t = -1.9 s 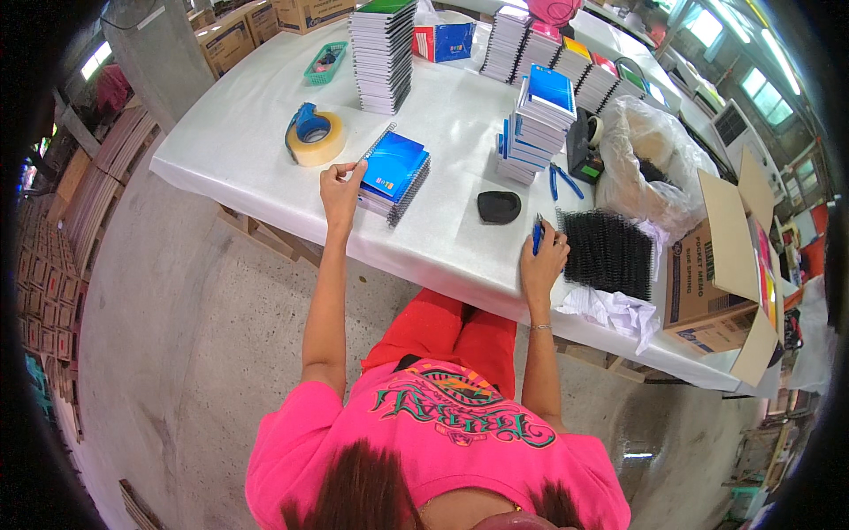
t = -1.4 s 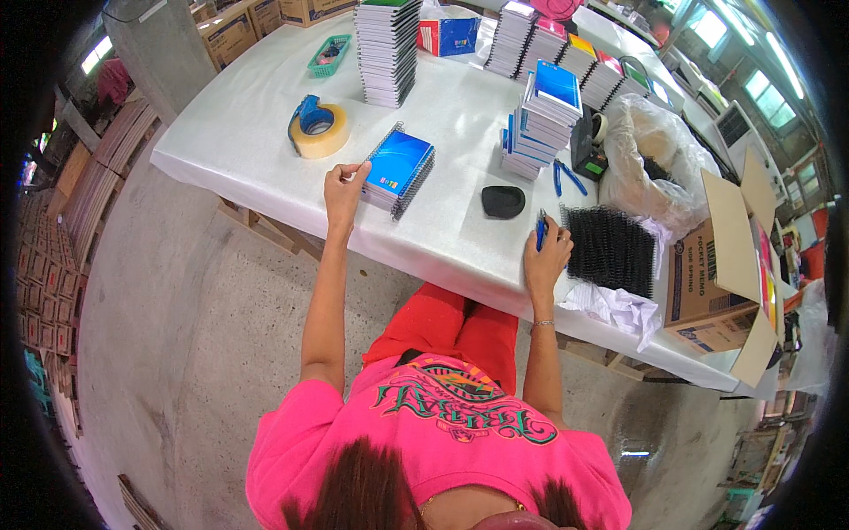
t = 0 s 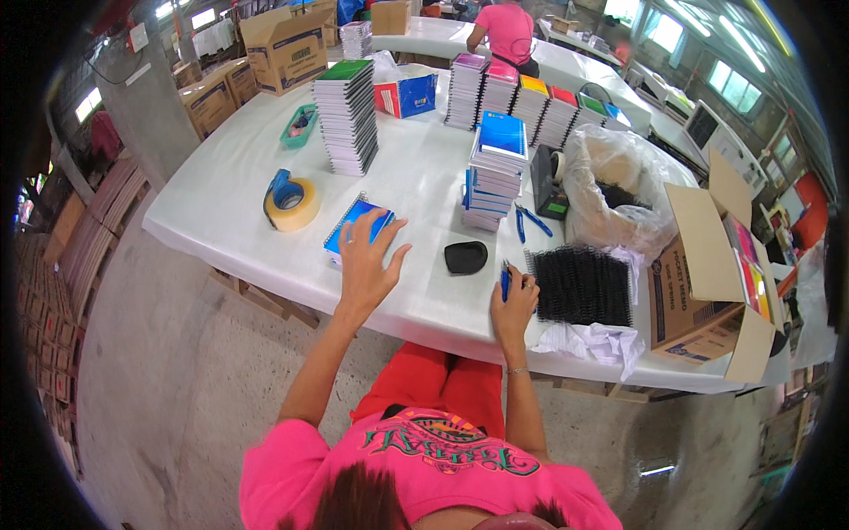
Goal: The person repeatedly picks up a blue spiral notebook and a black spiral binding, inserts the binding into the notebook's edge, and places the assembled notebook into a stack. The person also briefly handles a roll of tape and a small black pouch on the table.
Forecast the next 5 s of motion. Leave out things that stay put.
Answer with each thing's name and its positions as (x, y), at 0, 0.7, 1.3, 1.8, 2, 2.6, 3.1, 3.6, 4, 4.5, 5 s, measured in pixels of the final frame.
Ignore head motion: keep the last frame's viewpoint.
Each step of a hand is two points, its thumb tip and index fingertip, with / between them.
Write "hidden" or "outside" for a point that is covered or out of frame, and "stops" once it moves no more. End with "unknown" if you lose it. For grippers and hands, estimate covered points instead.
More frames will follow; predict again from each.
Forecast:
blue notebook with punched edge: (503, 132) (503, 132) (503, 132) (503, 132) (503, 132) (503, 132) (503, 132) (503, 132) (503, 131) (513, 132) (452, 229)
left hand: (399, 248)/(393, 215) (339, 269)/(326, 255) (338, 265)/(325, 253) (335, 263)/(322, 251) (335, 263)/(321, 249) (334, 261)/(321, 249) (331, 261)/(318, 245) (314, 264)/(306, 243) (317, 266)/(296, 245) (279, 248)/(243, 245) (405, 261)/(411, 233)
right hand: (500, 286)/(513, 267) (387, 273)/(393, 257) (379, 265)/(384, 252) (380, 263)/(381, 249) (379, 263)/(380, 249) (381, 265)/(382, 252) (386, 272)/(381, 263) (522, 168)/(528, 161) (516, 141)/(531, 147) (519, 145)/(521, 147) (488, 244)/(490, 224)

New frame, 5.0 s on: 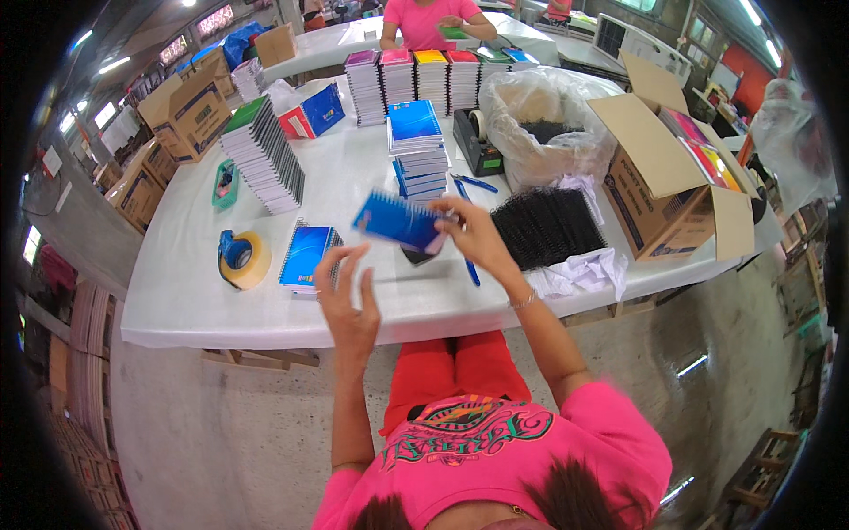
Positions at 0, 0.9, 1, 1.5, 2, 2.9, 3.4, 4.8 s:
blue notebook with punched edge: (399, 223) (412, 283) stops
black spiral binding coil: hidden hidden hidden hidden (602, 233) (530, 252) (471, 266) (474, 277)
left hand: (365, 271)/(359, 243) (455, 284)/(424, 271) (455, 283)/(423, 272) (450, 281)/(428, 275) (448, 284)/(428, 279) (451, 283)/(443, 278) (450, 282)/(440, 277) (449, 283)/(444, 264)
right hand: (439, 223)/(434, 204) (520, 240)/(517, 218) (560, 226)/(565, 210) (589, 234)/(595, 224) (602, 232)/(604, 232) (520, 239)/(514, 230) (466, 268)/(460, 260) (459, 280)/(458, 276)

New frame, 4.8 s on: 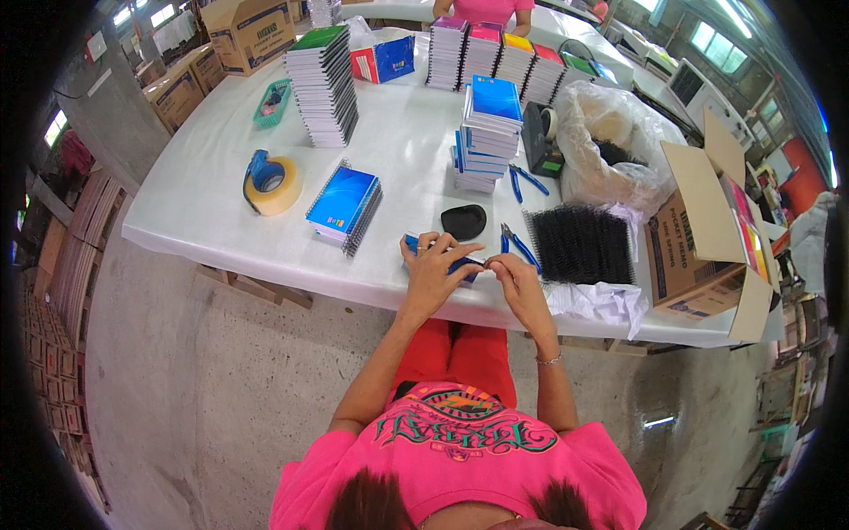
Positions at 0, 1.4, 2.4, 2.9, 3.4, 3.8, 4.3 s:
blue notebook with punched edge: (442, 258) (428, 259) stops
black spiral binding coil: (505, 272) (497, 285) (493, 285) stops
small black pouch: (463, 221) (465, 222) (471, 227) (477, 238) stops
left hand: (479, 269)/(480, 249) (442, 266)/(415, 242) stops
right hand: (490, 270)/(490, 266) (466, 243)/(470, 224) (463, 257)/(478, 232) (468, 266)/(483, 248) stops

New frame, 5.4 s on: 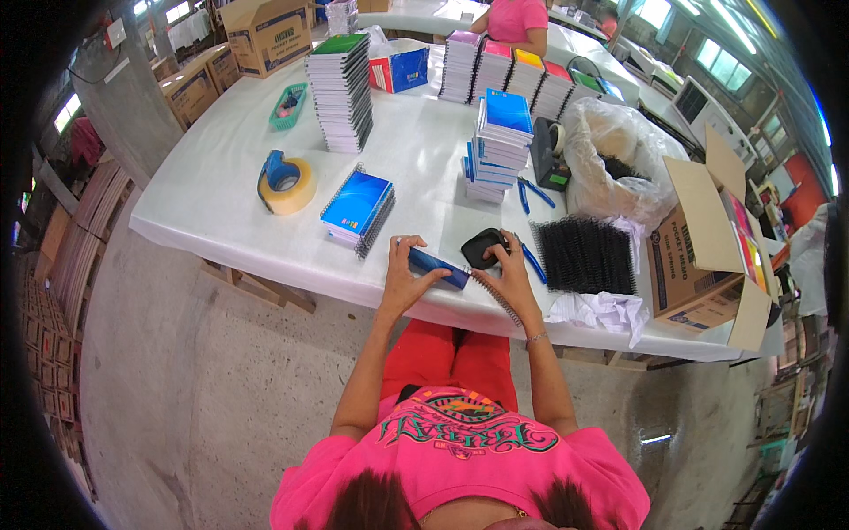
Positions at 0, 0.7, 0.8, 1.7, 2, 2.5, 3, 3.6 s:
small black pouch: (484, 249) (485, 248) (485, 248) (484, 248) (484, 249) (483, 249) (484, 269) (487, 272)
right hand: (473, 274)/(488, 256) (473, 274)/(488, 255) (473, 273)/(488, 255) (473, 273)/(488, 255) (473, 273)/(488, 255) (473, 274)/(488, 256) (506, 280)/(489, 269) (501, 281)/(496, 277)

